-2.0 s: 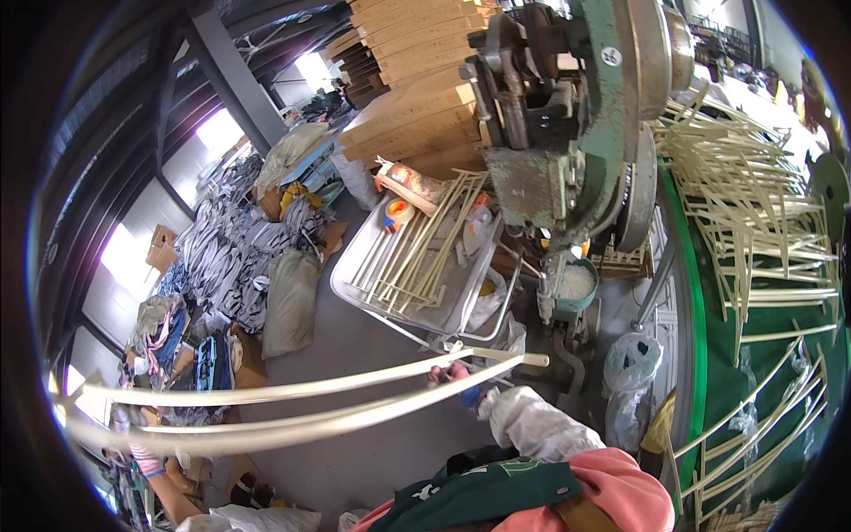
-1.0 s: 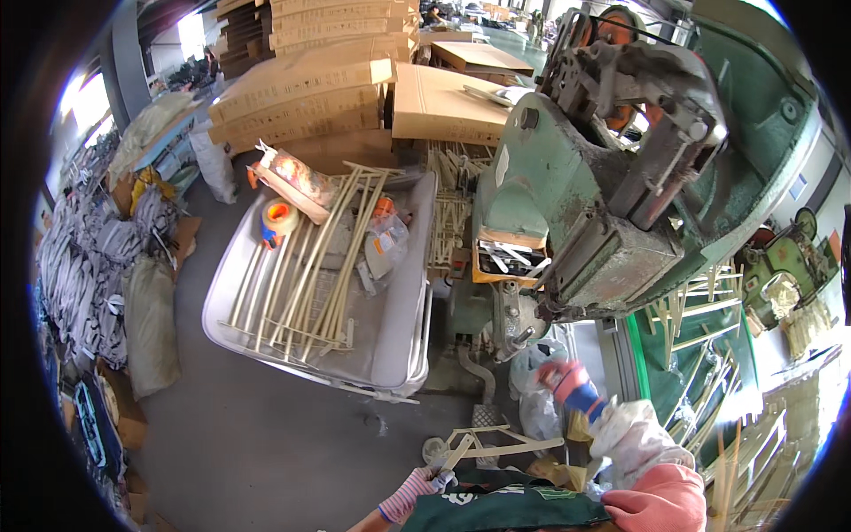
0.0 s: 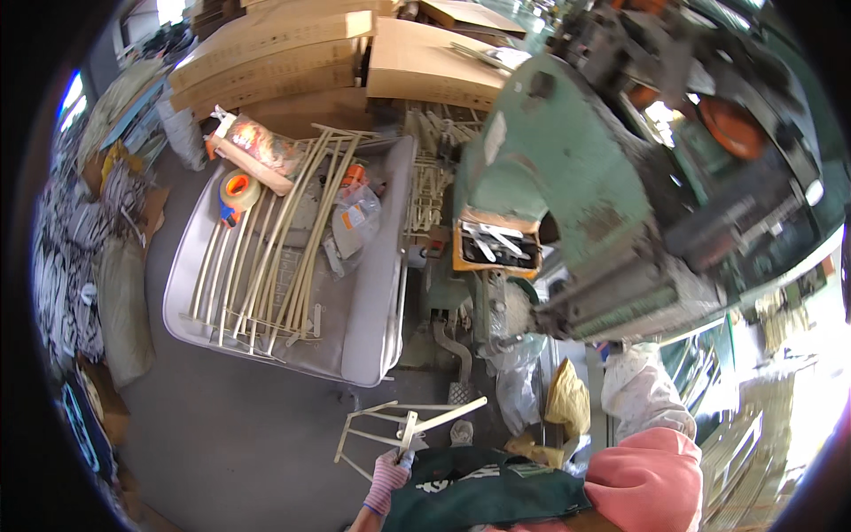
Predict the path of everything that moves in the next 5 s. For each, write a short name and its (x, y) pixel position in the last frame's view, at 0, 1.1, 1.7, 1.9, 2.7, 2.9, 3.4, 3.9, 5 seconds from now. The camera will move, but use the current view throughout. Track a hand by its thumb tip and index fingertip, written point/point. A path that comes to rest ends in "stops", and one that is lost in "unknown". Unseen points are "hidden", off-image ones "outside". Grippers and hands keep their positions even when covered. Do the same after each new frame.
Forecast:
cream metal ladder-shaped frame: (386, 434) (438, 458) (437, 450) (445, 448) (486, 427) (462, 431) (500, 403) (484, 402) (470, 396)
cream metal ladder-shaped frame: (432, 418) (484, 463) (471, 445) (487, 437) (505, 410) (525, 396) (549, 385) (545, 373) (532, 375)
small flat metal plate: hidden (566, 339) (493, 329) (489, 329) (505, 336) (505, 336) hidden hidden hidden
left hand: (412, 452)/(412, 457) (439, 479)/(429, 476) (440, 477)/(431, 476) (448, 473)/(442, 476) (487, 442)/(492, 452) (463, 415)/(471, 416) (506, 385)/(511, 394) (509, 347)/(508, 350) (493, 347)/(490, 354)
right hand: (563, 303)/(562, 298) (549, 363)/(549, 361) (488, 352)/(482, 349) (491, 349)/(488, 345) (526, 412)/(518, 405) (541, 400)/(536, 402) (561, 387)/(551, 396) (556, 376)/(548, 385) (514, 335)/(510, 333)

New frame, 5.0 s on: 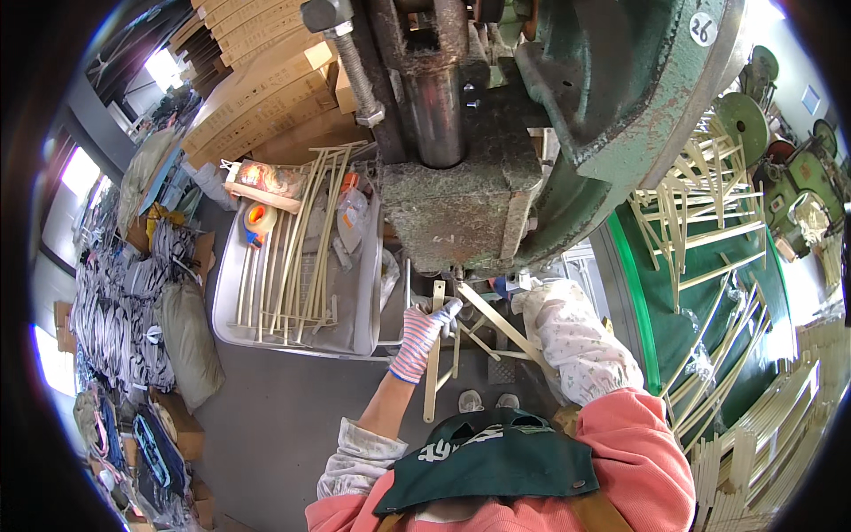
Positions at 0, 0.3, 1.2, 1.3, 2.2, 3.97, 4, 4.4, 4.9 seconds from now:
left hand: (456, 305)/(455, 312) (450, 308)/(454, 302) (454, 297)/(454, 279) (457, 296)/(457, 277) (456, 303)/(460, 284) (451, 298)/(452, 285) (450, 298)/(451, 286) (449, 315)/(442, 289) (442, 309)/(438, 290)
right hand: (496, 294)/(494, 293) (497, 289)/(490, 288) (476, 287)/(467, 280) (476, 291)/(470, 284) (469, 278)/(468, 307) (471, 276)/(462, 268) (471, 274)/(463, 265) (494, 282)/(483, 271) (461, 305)/(453, 280)

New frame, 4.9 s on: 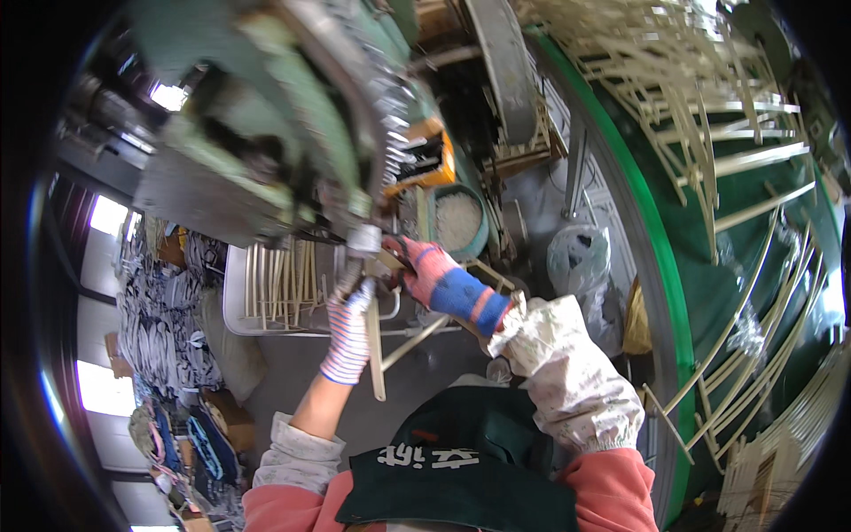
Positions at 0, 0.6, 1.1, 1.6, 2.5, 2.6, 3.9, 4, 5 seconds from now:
cream metal ladder-shaped frame: (378, 335) (384, 331) (369, 330) (346, 321) (368, 309) (366, 309) (405, 332) (503, 392) (782, 147)
cream metal ladder-shaped frame: (445, 286) (453, 299) (453, 314) (435, 318) (460, 288) (460, 286) (500, 329) (596, 373) (842, 207)
left hand: (371, 280)/(370, 258) (387, 270)/(393, 258) (385, 268)/(395, 248) (372, 265)/(386, 271) (357, 324)/(368, 335) (352, 321)/(364, 331) (394, 394)/(408, 374) (479, 436)/(477, 367) unknown
right hand: (397, 272)/(386, 245) (406, 257)/(416, 280) (411, 247)/(416, 259) (402, 246)/(409, 264) (477, 299)/(473, 294) (479, 293)/(475, 288) (533, 348)/(544, 335) (618, 371)/(613, 375) (798, 390)/(819, 357)

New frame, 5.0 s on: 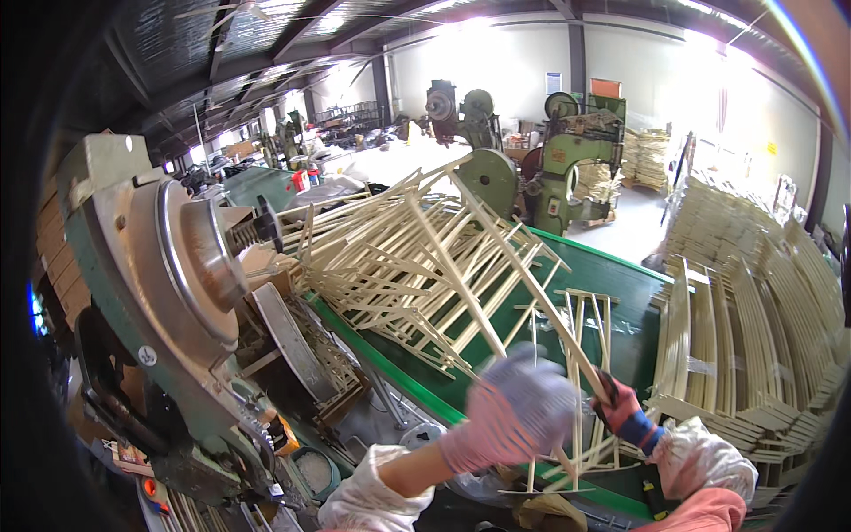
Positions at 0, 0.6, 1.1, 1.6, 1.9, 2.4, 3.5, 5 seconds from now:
cream metal ladder-shaped frame: (472, 313) (549, 294) (529, 293) (522, 281) (455, 239) (407, 239) (451, 241) (447, 253)
cream metal ladder-shaped frame: (539, 295) (595, 286) (571, 284) (561, 276) (491, 242) (434, 239) (476, 259) (468, 267)
cream metal ladder-shaped frame: (556, 386) (556, 386) (556, 386) (556, 386) (556, 386) (556, 386) (556, 386) (571, 377)
cream metal frame assembly: (406, 273) (464, 247) (455, 234) (428, 249) (400, 268) (414, 281) (430, 289) (430, 289)
left hand: (560, 413)/(561, 398) (444, 282)/(441, 280) (436, 264)/(433, 261) (413, 287)/(411, 281) (393, 304)/(393, 299) (414, 307)/(421, 289) (441, 292)/(435, 283) (511, 453)/(514, 442)
right hand: (595, 402)/(592, 374) (620, 398)/(625, 374) (582, 386)/(585, 370) (563, 366)/(571, 345) (480, 274)/(483, 269) (407, 249)/(415, 255) (473, 353)/(477, 329) (591, 465)/(595, 460)

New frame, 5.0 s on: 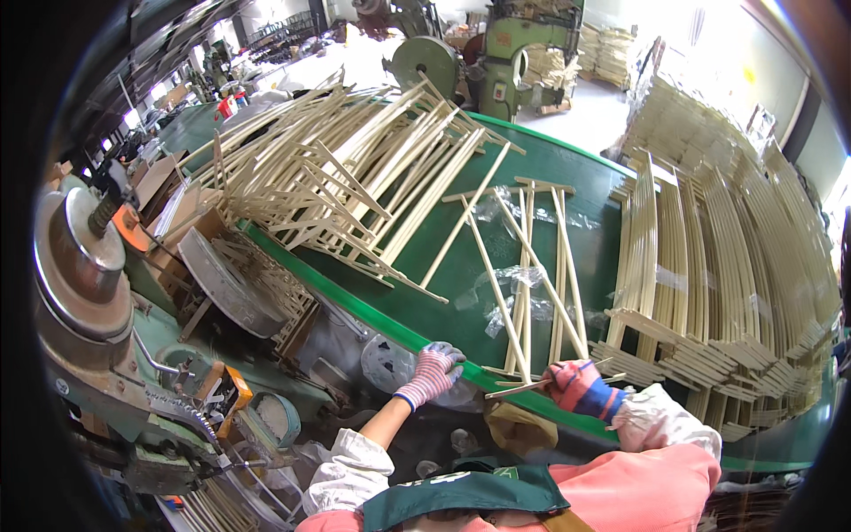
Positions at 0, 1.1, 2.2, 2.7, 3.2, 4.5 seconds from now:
cream metal ladder-shaped frame: (521, 279) (615, 157) hidden (591, 192) (309, 470) (337, 509)
cream metal ladder-shaped frame: (543, 277) (635, 172) hidden (607, 197) (303, 470) (332, 500)
left hand: (461, 369)/(462, 356) (487, 323)/(461, 298) (392, 355)/(364, 342) (458, 378)/(460, 370) (348, 473)/(317, 459) (333, 504)/(344, 494)
right hand: (548, 387)/(552, 380) (677, 68)/(684, 66) unknown

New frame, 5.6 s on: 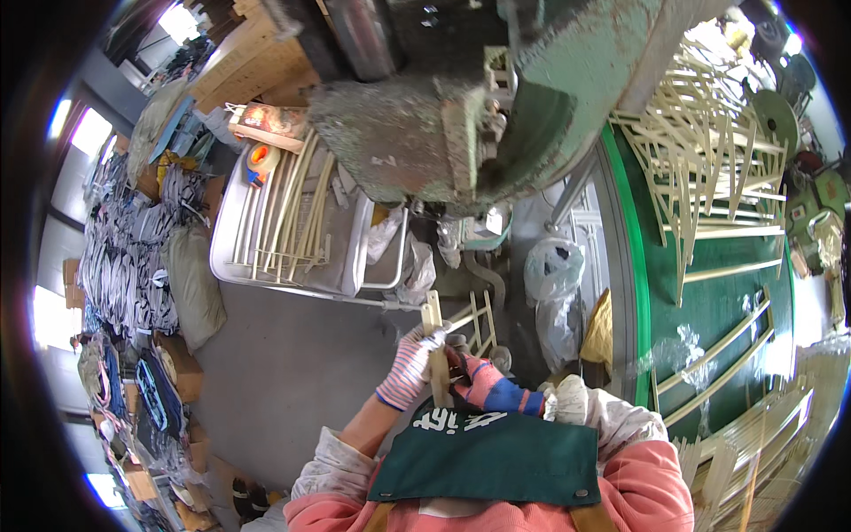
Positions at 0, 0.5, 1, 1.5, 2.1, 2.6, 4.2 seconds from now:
cream metal ladder-shaped frame: (439, 343) (380, 375) (323, 388) (353, 373) (443, 286) (439, 273) (445, 287)
cream metal ladder-shaped frame: (445, 346) (399, 378) (382, 395) (594, 315) (501, 271) (493, 286) (478, 293)
left hand: (441, 332)/(447, 326) (283, 382)/(306, 384) (184, 419)/(201, 406) (345, 335)/(354, 331) (450, 239)/(429, 236) (453, 229)/(446, 232) (453, 240)/(450, 244)
right hand: (451, 389)/(450, 357) (489, 346)/(487, 349) (561, 305)/(551, 309) (769, 252)/(763, 250) (509, 283)/(506, 294) (495, 294)/(497, 301) (474, 289)/(472, 311)

